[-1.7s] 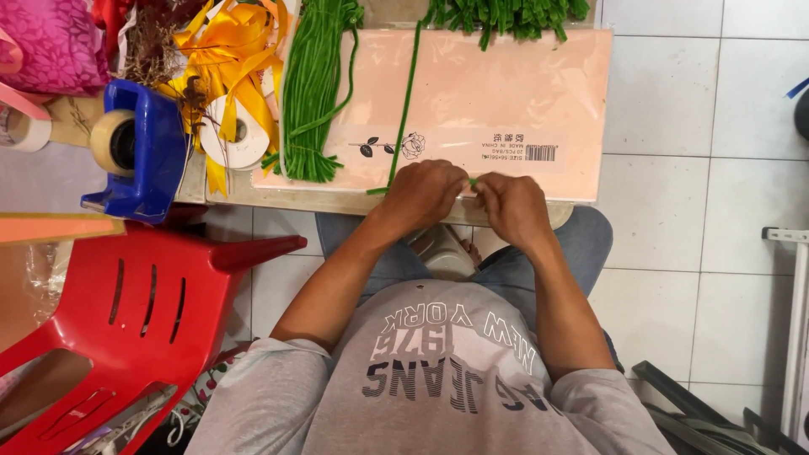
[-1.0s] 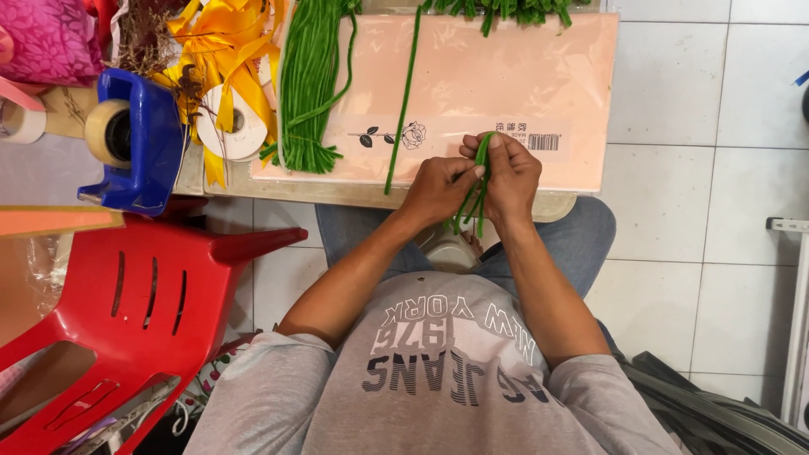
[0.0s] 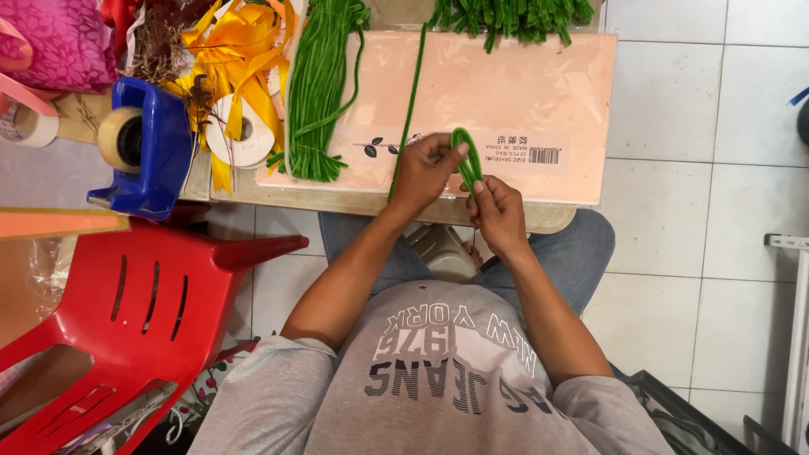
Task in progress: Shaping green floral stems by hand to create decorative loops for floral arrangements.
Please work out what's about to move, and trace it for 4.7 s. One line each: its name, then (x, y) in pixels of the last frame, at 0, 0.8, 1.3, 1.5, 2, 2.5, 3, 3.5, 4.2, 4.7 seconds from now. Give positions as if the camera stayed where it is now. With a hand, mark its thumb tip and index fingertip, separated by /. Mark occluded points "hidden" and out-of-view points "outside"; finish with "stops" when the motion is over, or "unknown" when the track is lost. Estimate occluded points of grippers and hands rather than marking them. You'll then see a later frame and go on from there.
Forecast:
folded bunch of green pipe cleaners: (470, 168) (471, 171) (468, 162) (466, 164) (479, 185) (476, 201) (473, 215) (464, 173) (438, 144) (469, 190)
left hand: (468, 146)/(465, 146) (447, 133)/(447, 138) (455, 142)/(454, 147) (459, 145)/(452, 156) (479, 167)/(478, 169) (467, 194)/(459, 200) (473, 207)/(461, 212) (475, 174)/(484, 187) (444, 133)/(457, 148) (476, 198)/(475, 192)
right hand: (478, 182)/(460, 187) (502, 197)/(486, 207) (532, 174)/(559, 148) (558, 167)/(626, 136) (473, 175)/(472, 148) (473, 204)/(481, 218) (478, 217)/(476, 241) (474, 193)/(466, 214) (475, 214)/(466, 227) (476, 182)/(470, 185)

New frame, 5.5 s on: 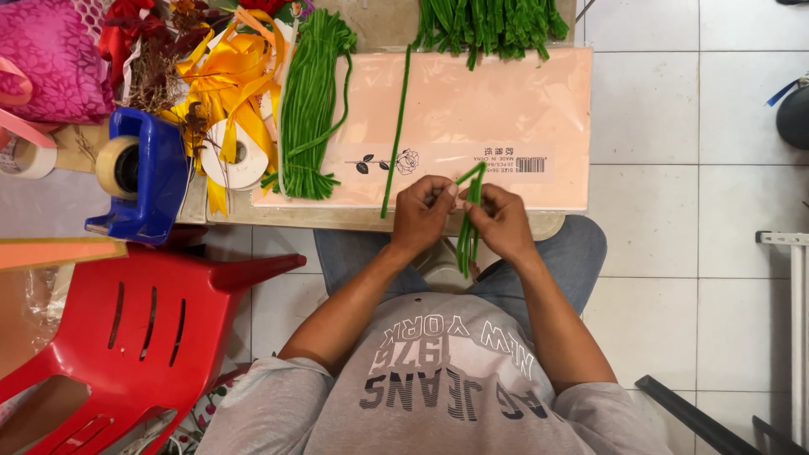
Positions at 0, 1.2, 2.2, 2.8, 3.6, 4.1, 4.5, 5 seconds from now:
folded bunch of green pipe cleaners: (471, 209) (442, 193) (462, 184) (473, 192) (483, 207) (504, 192) (519, 190) (523, 190)
left hand: (453, 187)/(456, 189) (436, 171)/(437, 171) (454, 185)/(458, 190) (460, 199)/(465, 200) (465, 214)/(466, 214) (459, 212)/(459, 209) (466, 215)/(465, 213) (488, 214)/(500, 210)
right hand: (465, 204)/(464, 200) (472, 223)/(458, 226) (476, 192)/(473, 178) (493, 191)/(483, 187) (492, 178)/(486, 184) (559, 152)/(560, 166) (579, 151)/(577, 167) (549, 155)/(548, 158)

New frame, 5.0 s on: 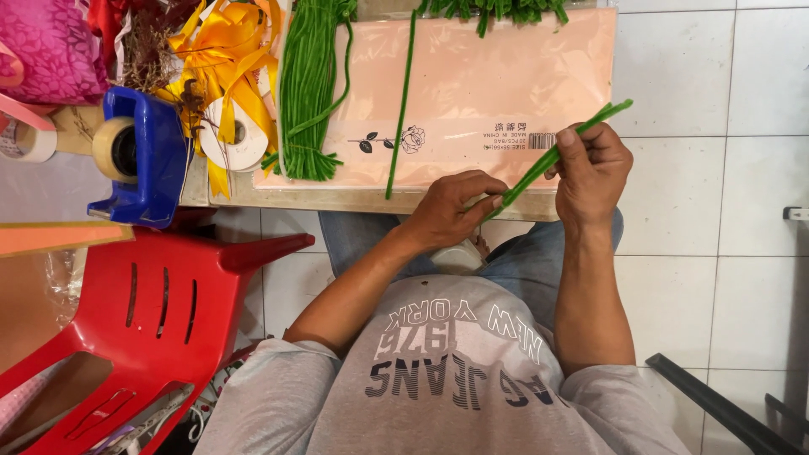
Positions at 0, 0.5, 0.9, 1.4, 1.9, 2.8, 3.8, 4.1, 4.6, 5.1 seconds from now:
folded bunch of green pipe cleaners: (537, 169) (510, 165) (500, 182) (489, 165) (493, 184) (497, 176) (504, 171) (496, 178) (498, 171) (505, 176)
left hand: (499, 196)/(513, 191) (491, 186)/(498, 183) (485, 193)/(486, 190) (485, 163)/(486, 161) (490, 180)/(494, 181) (502, 184)/(502, 178) (485, 182)/(496, 174) (486, 184)/(494, 186) (489, 175)/(500, 181) (485, 189)/(491, 191)
right hand: (567, 130)/(566, 134) (496, 188)/(505, 133) (500, 193)/(486, 153) (480, 186)/(488, 146) (491, 165)/(490, 148) (511, 143)/(504, 145) (532, 138)/(526, 146) (544, 135)/(591, 94) (492, 174)/(486, 161) (524, 157)/(512, 161)

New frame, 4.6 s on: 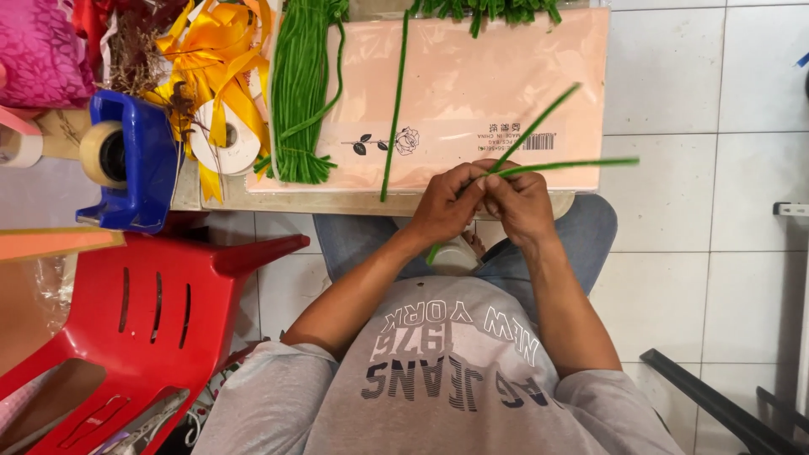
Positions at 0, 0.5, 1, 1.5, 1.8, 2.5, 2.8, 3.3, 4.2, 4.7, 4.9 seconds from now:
folded bunch of green pipe cleaners: (493, 172) (500, 177) (494, 177) (499, 178) (494, 173) (487, 189) (484, 187) (480, 178) (477, 179) (478, 173) (480, 173)
left hand: (484, 177)/(495, 182) (481, 190)/(487, 192) (484, 194)/(487, 173) (475, 191)/(482, 189) (477, 183)/(481, 180) (473, 198)/(482, 194) (476, 194)/(484, 187) (470, 179)/(475, 181) (471, 173)/(476, 173) stops
right hand: (487, 175)/(481, 161) (519, 157)/(506, 161) (499, 168)/(486, 168) (543, 151)/(529, 147) (513, 167)/(508, 173) (485, 176)/(494, 197) (490, 164)/(496, 192) (483, 178)/(489, 165) (479, 191)/(476, 184) (486, 175)/(501, 155) (479, 179)/(475, 162)

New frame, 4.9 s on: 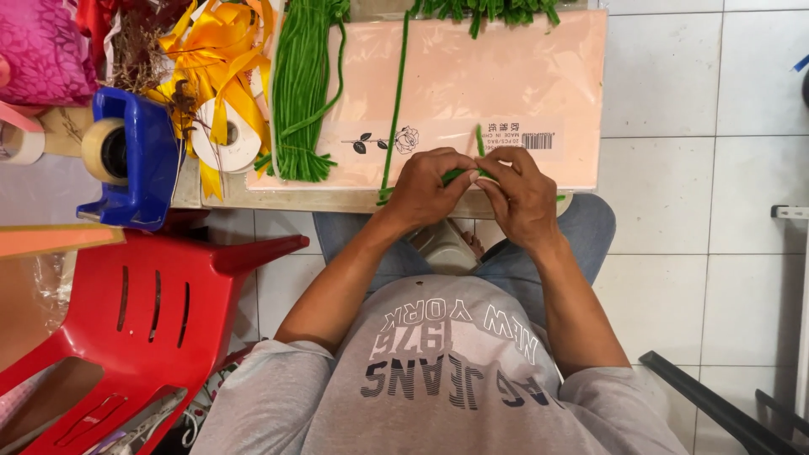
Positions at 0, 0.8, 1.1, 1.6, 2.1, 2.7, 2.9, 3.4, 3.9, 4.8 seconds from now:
folded bunch of green pipe cleaners: (479, 171) (478, 199) (465, 203) (463, 204) (461, 201) (465, 191) (466, 191) (461, 195) (461, 196) (464, 180)
left hand: (474, 173)/(479, 171) (478, 175)/(476, 173) (477, 175)/(477, 175) (475, 177)/(477, 171) (476, 178)/(476, 178) (476, 168)/(472, 167) (476, 166)/(470, 168) (477, 167)/(473, 166) (474, 168)/(472, 165) (473, 157)/(476, 149)
right hand: (478, 176)/(474, 160) (484, 161)/(480, 166) (479, 161)/(473, 163) (479, 160)/(474, 164) (479, 157)/(474, 154) (483, 157)/(472, 158) (481, 163)/(466, 165) (476, 170)/(458, 176) (464, 179)/(458, 179) (462, 183)/(451, 188)

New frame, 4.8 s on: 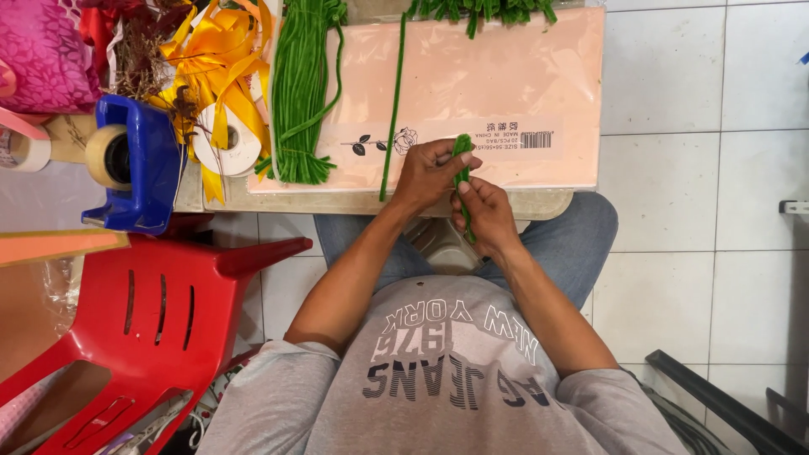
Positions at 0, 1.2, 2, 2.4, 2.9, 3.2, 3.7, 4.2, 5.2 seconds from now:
left hand: (471, 157)/(474, 149) (463, 132)/(472, 139) (458, 135)/(459, 131) (456, 137)/(458, 131) (451, 138)/(454, 139) (449, 137)/(453, 140) (451, 144)/(450, 144) (467, 152)/(468, 151) (470, 154)/(469, 153)
right hand: (461, 184)/(450, 189) (458, 191)/(444, 205) (465, 192)/(451, 209) (465, 195)/(451, 211) (470, 194)/(456, 208) (470, 193)/(455, 208) (467, 194)/(459, 214) (462, 171)/(469, 141) (468, 162)/(470, 174)

